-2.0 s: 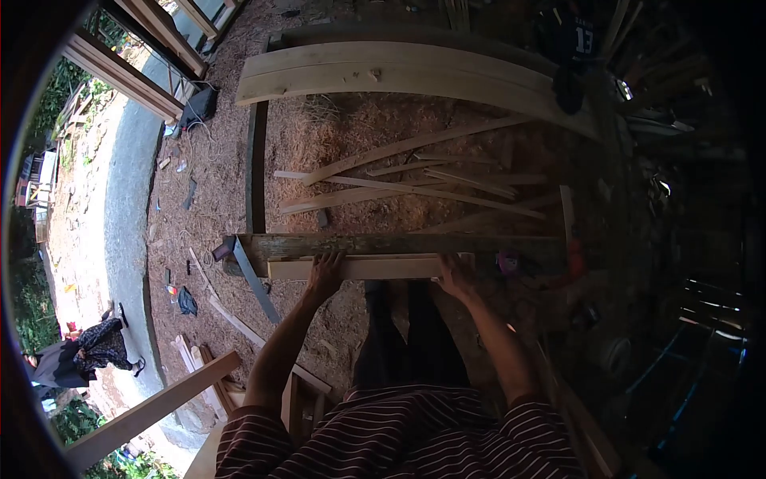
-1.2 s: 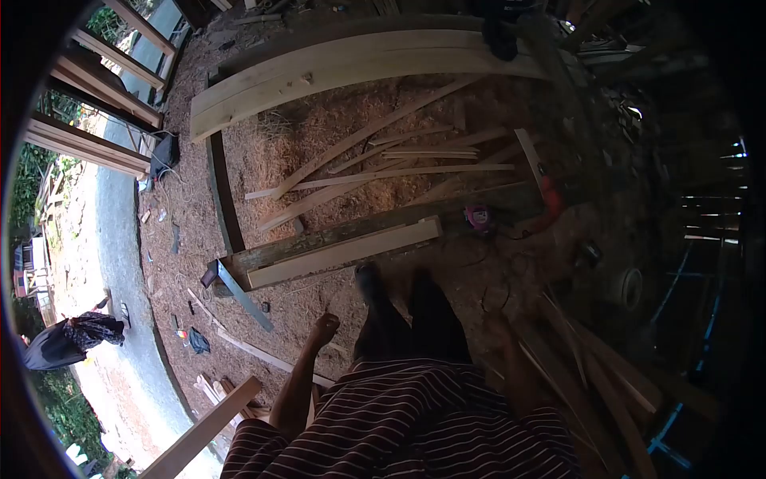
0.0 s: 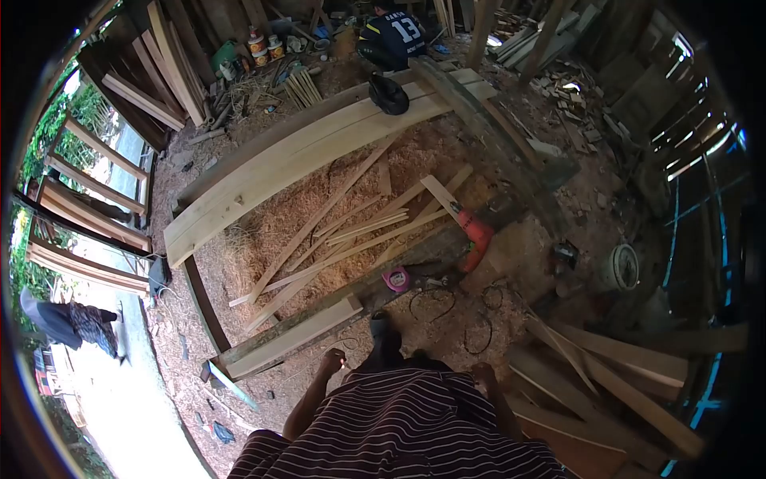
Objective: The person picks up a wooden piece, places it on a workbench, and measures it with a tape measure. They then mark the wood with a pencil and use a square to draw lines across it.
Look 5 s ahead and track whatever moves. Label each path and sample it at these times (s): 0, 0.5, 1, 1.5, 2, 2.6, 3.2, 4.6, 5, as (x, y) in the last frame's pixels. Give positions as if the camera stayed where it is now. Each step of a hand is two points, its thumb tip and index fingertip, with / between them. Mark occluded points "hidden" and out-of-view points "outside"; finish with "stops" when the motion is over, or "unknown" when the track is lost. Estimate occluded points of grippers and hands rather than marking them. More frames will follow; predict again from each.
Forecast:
pink and teal tape measure: (396, 279) (396, 279) (402, 278) (401, 286) (374, 316) (321, 402) (274, 410) (245, 367) (249, 369)
dark pencil: hidden hidden hidden (410, 255) (367, 296) (296, 393) hidden hidden (235, 366)
left hand: (345, 356)/(346, 357) (391, 311)/(390, 308) (413, 285)/(390, 267) (409, 287)/(397, 271) (380, 327)/(360, 314) (303, 410)/(308, 397) (275, 423)/(267, 412) (231, 379)/(235, 376) (231, 375)/(232, 371)
right hand: (473, 363)/(472, 367) (438, 288)/(438, 285) (422, 264)/(419, 258) (417, 262)/(421, 257) (371, 315)/(368, 308) (301, 401)/(297, 389) (277, 424)/(263, 399) (240, 384)/(236, 363) (241, 384)/(234, 362)

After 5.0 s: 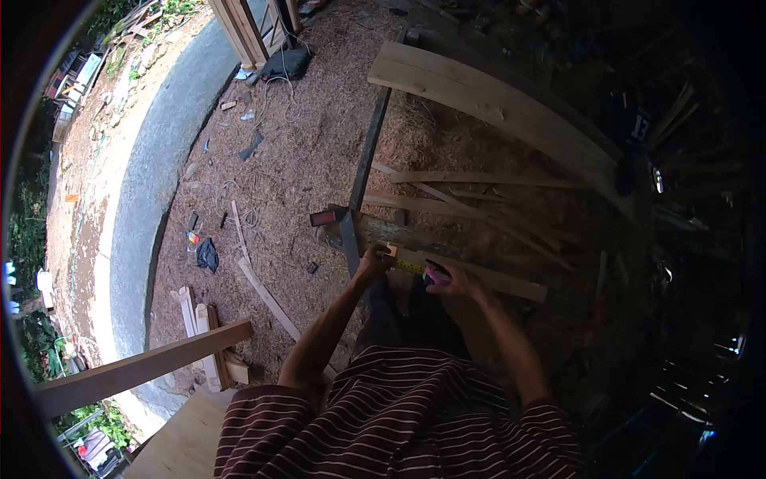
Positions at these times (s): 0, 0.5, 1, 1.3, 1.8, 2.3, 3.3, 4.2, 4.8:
left hand: (395, 260)/(387, 252) (386, 253)/(371, 239) (388, 249)/(382, 250) (386, 251)/(380, 252) (383, 250)/(373, 248) stops
right hand: (430, 291)/(431, 257) (436, 279)/(435, 253) (433, 274)/(434, 252) (433, 277)/(436, 250) (435, 284)/(436, 252) (436, 279)/(440, 254) (436, 265)/(445, 265) (446, 278)/(451, 252) (446, 276)/(450, 256)

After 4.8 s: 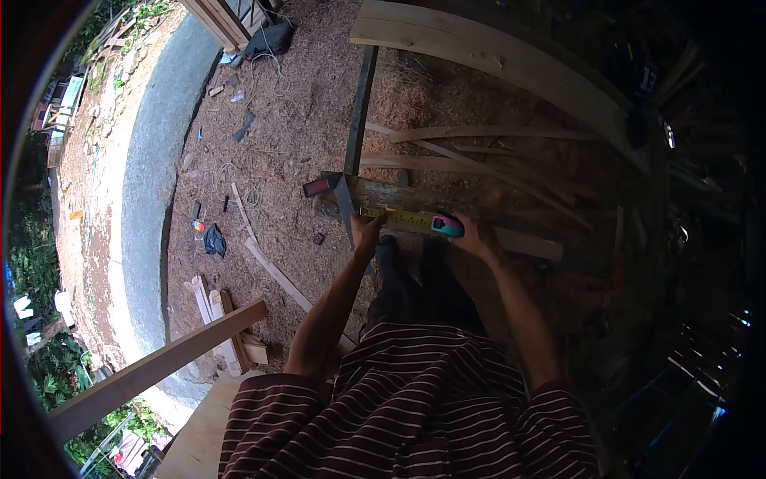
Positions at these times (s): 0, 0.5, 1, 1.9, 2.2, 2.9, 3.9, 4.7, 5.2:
dark pencil: hidden hidden hidden hidden (476, 267) (462, 248) stops
left hand: (386, 214)/(367, 211) (383, 213)/(366, 209) (403, 235)/(400, 214) (403, 247)/(409, 223) (402, 246)/(408, 223) (405, 244)/(408, 218) stops
right hand: (451, 237)/(453, 214) (450, 239)/(455, 212) (441, 236)/(449, 213) (461, 249)/(456, 249) (466, 242)/(468, 235) (443, 230)/(461, 216) stops

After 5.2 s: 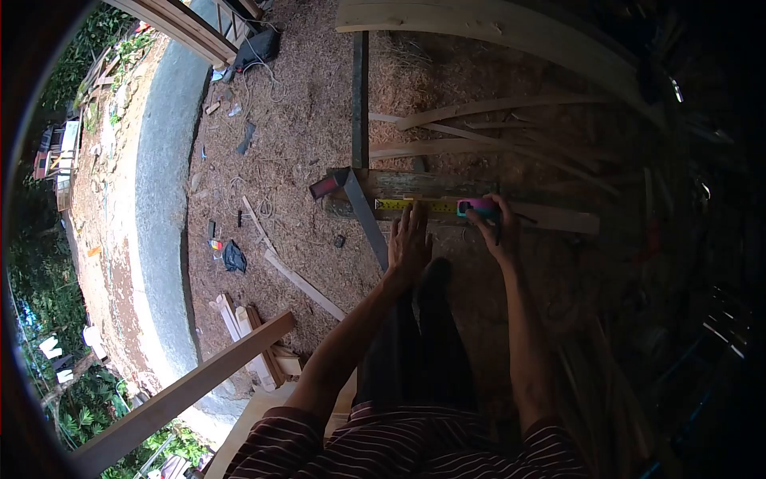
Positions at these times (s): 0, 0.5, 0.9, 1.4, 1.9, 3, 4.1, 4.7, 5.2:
dark pencil: (498, 230) (496, 231) (496, 231) (514, 247) (458, 239) stops
right hand: (470, 212)/(485, 201) (471, 213)/(487, 199) (471, 214)/(487, 200) (507, 219)/(512, 207) (446, 236)/(449, 231) (442, 226)/(447, 226) stops

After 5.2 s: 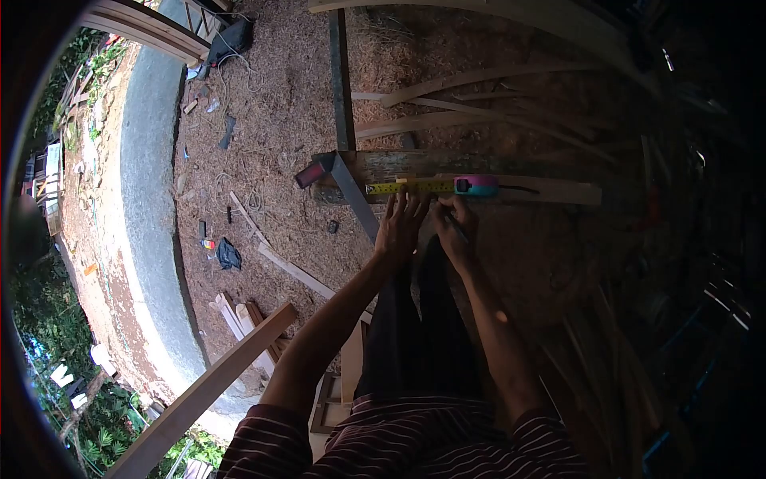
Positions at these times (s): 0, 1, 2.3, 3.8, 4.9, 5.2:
dark pencil: (455, 224) (455, 224) (498, 224) (473, 189) (475, 184) (477, 182)
left hand: (417, 224)/(428, 191) (416, 224)/(427, 193) (419, 223)/(425, 193) (407, 216)/(397, 194) (374, 195)/(358, 185) (371, 182)/(364, 181)
right hand: (438, 205)/(442, 206) (438, 205)/(442, 205) (482, 185)/(494, 175) (457, 186)/(476, 168) stops

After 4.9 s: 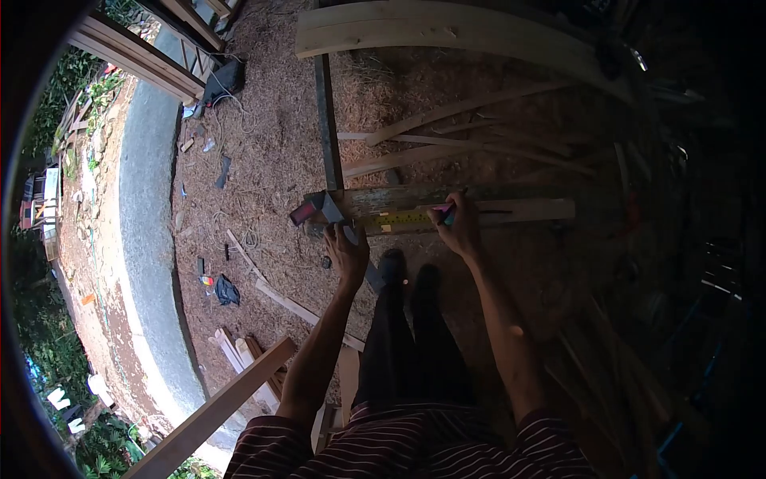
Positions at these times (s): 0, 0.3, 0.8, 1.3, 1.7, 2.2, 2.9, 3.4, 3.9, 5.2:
pink and teal tape measure: (444, 214) (444, 213) (444, 215) (439, 223) (496, 254) (579, 300) (610, 252) (603, 222) (595, 211) (570, 212)
dark pencil: (449, 212) (450, 210) (449, 211) hidden hidden hidden (630, 241) (613, 210) (601, 197) (579, 203)
left hand: (360, 229)/(345, 220) (357, 217)/(351, 217) (376, 220)/(373, 216) (414, 216)/(413, 213) (489, 248)/(483, 241) (582, 287)/(568, 287) (609, 250)/(605, 237) (603, 220)/(597, 210) (593, 213)/(588, 202) (577, 211)/(577, 206)
right hand: (430, 215)/(450, 202) (431, 214)/(450, 201) (433, 212)/(450, 202) (431, 221)/(452, 208) (502, 257)/(506, 240) (593, 300)/(587, 284) (630, 244)/(618, 242) (603, 233)/(611, 210) (598, 221)/(601, 198) (585, 198)/(581, 193)

